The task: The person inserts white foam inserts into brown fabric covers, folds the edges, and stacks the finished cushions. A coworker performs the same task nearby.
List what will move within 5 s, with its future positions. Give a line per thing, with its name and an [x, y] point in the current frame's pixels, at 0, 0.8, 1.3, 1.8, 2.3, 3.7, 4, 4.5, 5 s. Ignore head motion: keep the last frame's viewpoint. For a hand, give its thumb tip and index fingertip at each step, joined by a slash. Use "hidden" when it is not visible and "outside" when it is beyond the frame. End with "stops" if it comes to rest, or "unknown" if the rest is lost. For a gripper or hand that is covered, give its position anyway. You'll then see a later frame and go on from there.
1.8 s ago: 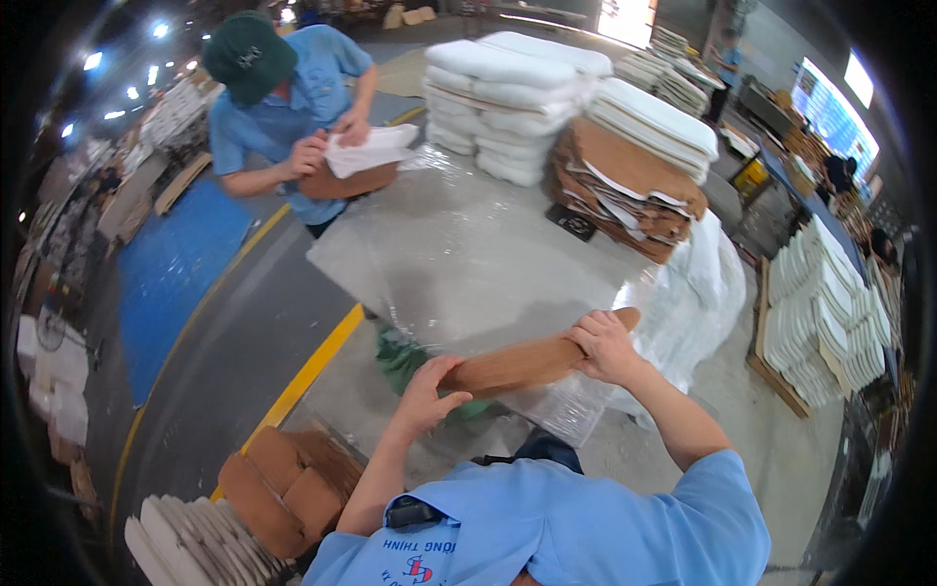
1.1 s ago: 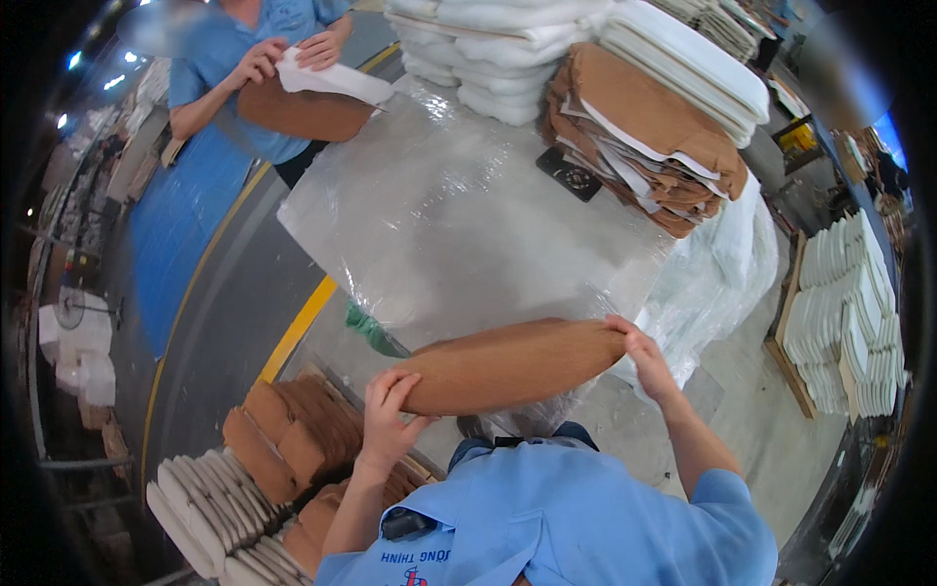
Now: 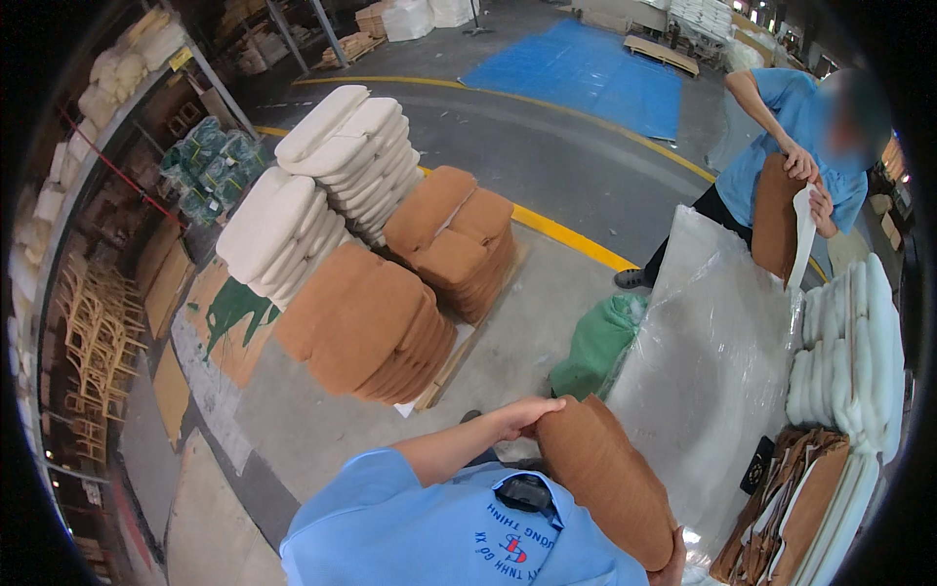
brown covered cushion: [608, 476] [526, 340] [519, 253] [467, 238] [469, 233] stops
left hand: [567, 399]/[567, 409] [450, 368]/[467, 374] [393, 288]/[400, 296] [384, 267]/[387, 278] [405, 243]/[391, 253] [411, 346]/[420, 346] [445, 340]/[451, 341] [585, 446]/[589, 442] [641, 419]/[640, 413]
right hand: [684, 520]/[661, 510] [559, 358]/[556, 351] [530, 251]/[531, 254] [495, 261]/[512, 274] [479, 238]/[502, 241] [469, 444]/[473, 454] [479, 495]/[476, 501] outside outside

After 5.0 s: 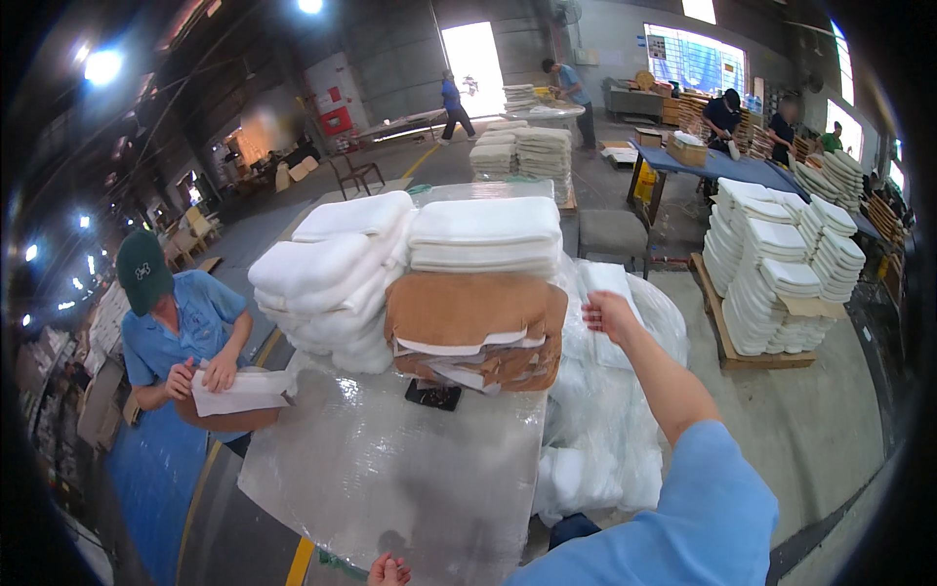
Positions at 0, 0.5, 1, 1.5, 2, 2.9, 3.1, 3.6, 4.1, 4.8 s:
white foam insert: [485, 221] [486, 220] [480, 215] [521, 267] [461, 540] [470, 553] [466, 548] [468, 549] [463, 550] [483, 539]
left hand: [396, 557]/[397, 552] [434, 540]/[443, 541] [440, 547]/[451, 545] [407, 533]/[410, 525] [368, 580]/[381, 576] outside [371, 578]/[386, 573] [357, 574]/[376, 572] unknown
right hand: [588, 291]/[587, 293] [544, 221]/[552, 232] [524, 202]/[530, 209] [621, 278]/[616, 264] [566, 513]/[557, 492] [576, 481]/[569, 481] [548, 504]/[548, 506] [540, 477]/[537, 488] [514, 461]/[511, 482] [549, 472]/[535, 495]

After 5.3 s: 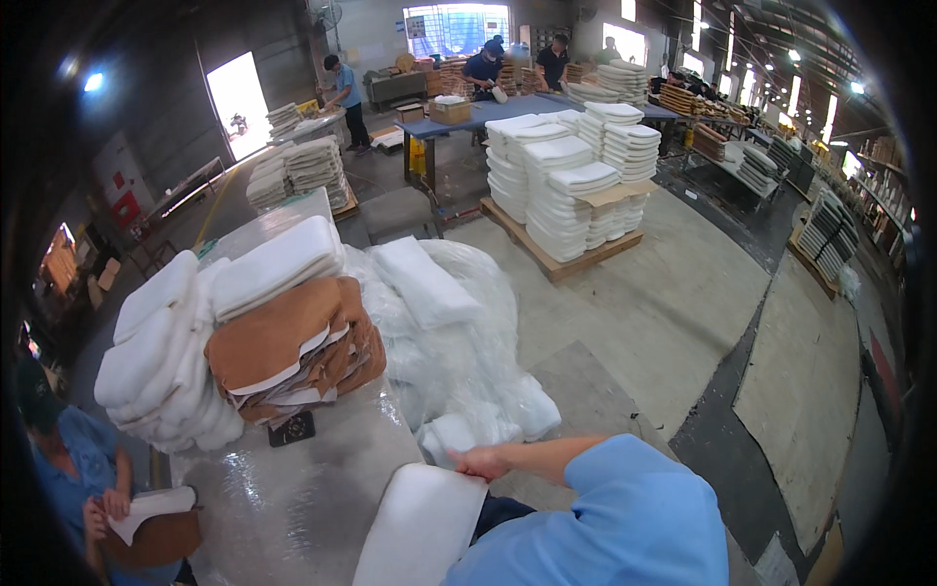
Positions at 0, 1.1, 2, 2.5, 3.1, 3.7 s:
white foam insert: [420, 530] [417, 534] [406, 549] [397, 558] [391, 552] [397, 561]
right hand: [449, 441]/[453, 473] [400, 440]/[414, 467] [394, 437]/[410, 456] [417, 446]/[417, 473] [406, 423]/[404, 426] [338, 309]/[327, 304]

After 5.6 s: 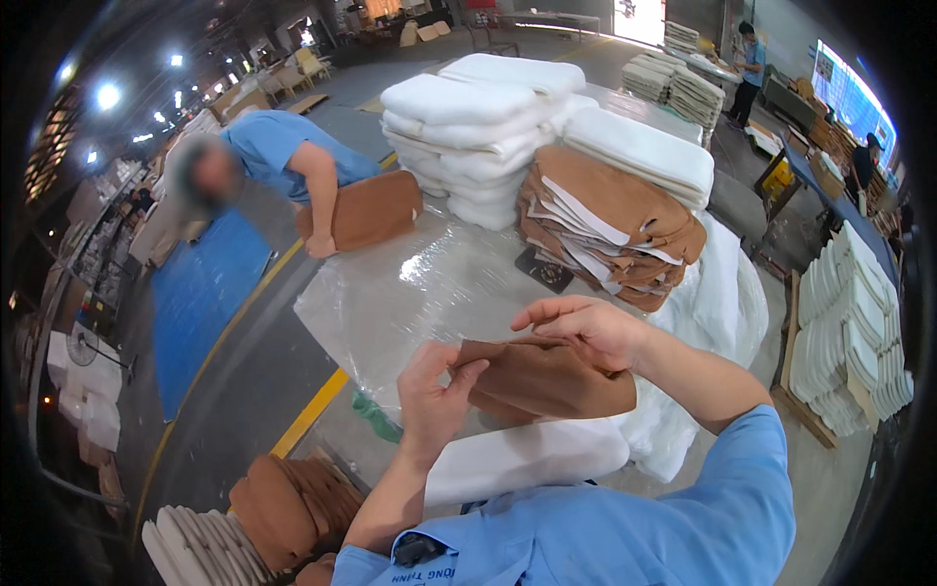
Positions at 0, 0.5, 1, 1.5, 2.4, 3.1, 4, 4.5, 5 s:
brown fabric cover: [542, 378] [504, 375] [489, 394] [483, 396] [423, 371] [430, 328] [463, 374] [471, 339] [492, 309]
left hand: [481, 366]/[472, 356] [491, 378]/[484, 363] [479, 387]/[480, 380] [481, 398]/[482, 378] [327, 397]/[386, 340] [373, 313]/[399, 281] [406, 336]/[448, 322] [430, 347]/[451, 309] [368, 291]/[443, 257]
right hand: [537, 336]/[514, 333] [505, 354]/[508, 351] [489, 366]/[496, 362] [479, 371]/[485, 365] [491, 303]/[482, 300] [501, 307]/[509, 278] [476, 299]/[462, 265] [545, 284]/[539, 282] [567, 315]/[559, 297]

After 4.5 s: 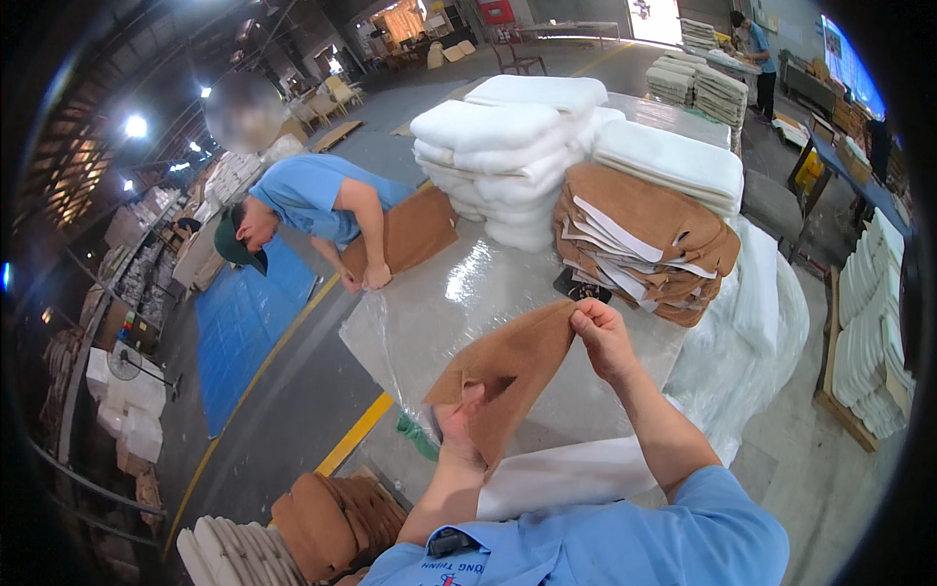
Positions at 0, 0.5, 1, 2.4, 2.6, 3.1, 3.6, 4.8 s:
brown fabric cover: [502, 374] [519, 345] [533, 374] [537, 384] [525, 393] [574, 382] [525, 474] [500, 464]
left hand: [459, 384]/[480, 346] [397, 334]/[466, 300] [523, 350]/[534, 331] [539, 409]/[543, 375] [503, 399]/[516, 370] [484, 398]/[528, 381] [463, 470]/[490, 453] [464, 501]/[471, 481]
right hand: [573, 316]/[568, 314] [596, 345]/[589, 327] [540, 340]/[532, 321] [576, 307]/[567, 306] [584, 308]/[571, 307] [664, 312]/[662, 313] [499, 369]/[504, 379] [445, 481]/[456, 487]

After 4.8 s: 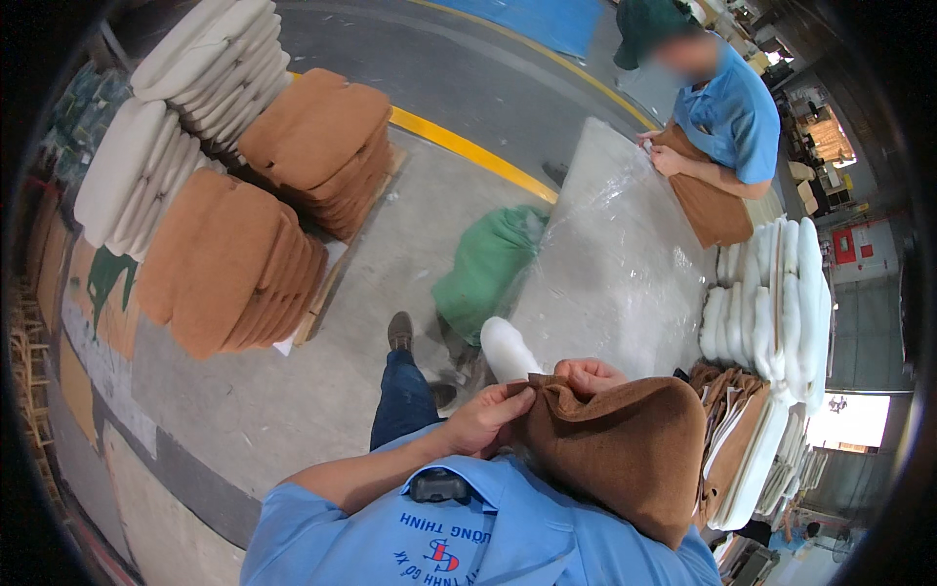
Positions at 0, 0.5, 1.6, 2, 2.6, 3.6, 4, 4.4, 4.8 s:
brown fabric cover: [615, 447] [573, 403] [548, 390] [530, 400] [553, 404] [593, 493] [567, 497] [568, 500] [587, 513]
left hand: [529, 393]/[551, 390] [479, 332]/[495, 338] [481, 350]/[513, 326] [470, 348]/[487, 337] [466, 336]/[486, 319] [609, 298]/[627, 306] [574, 492]/[590, 487] [578, 474]/[594, 471] [616, 509]/[597, 500]
right hand: [567, 377]/[558, 389] [515, 321]/[515, 327] [570, 309]/[557, 301] [596, 540]/[633, 491] [617, 530]/[625, 525] [543, 550]/[561, 549] [524, 557]/[544, 558] [528, 554]/[545, 557] [537, 553]/[556, 556]

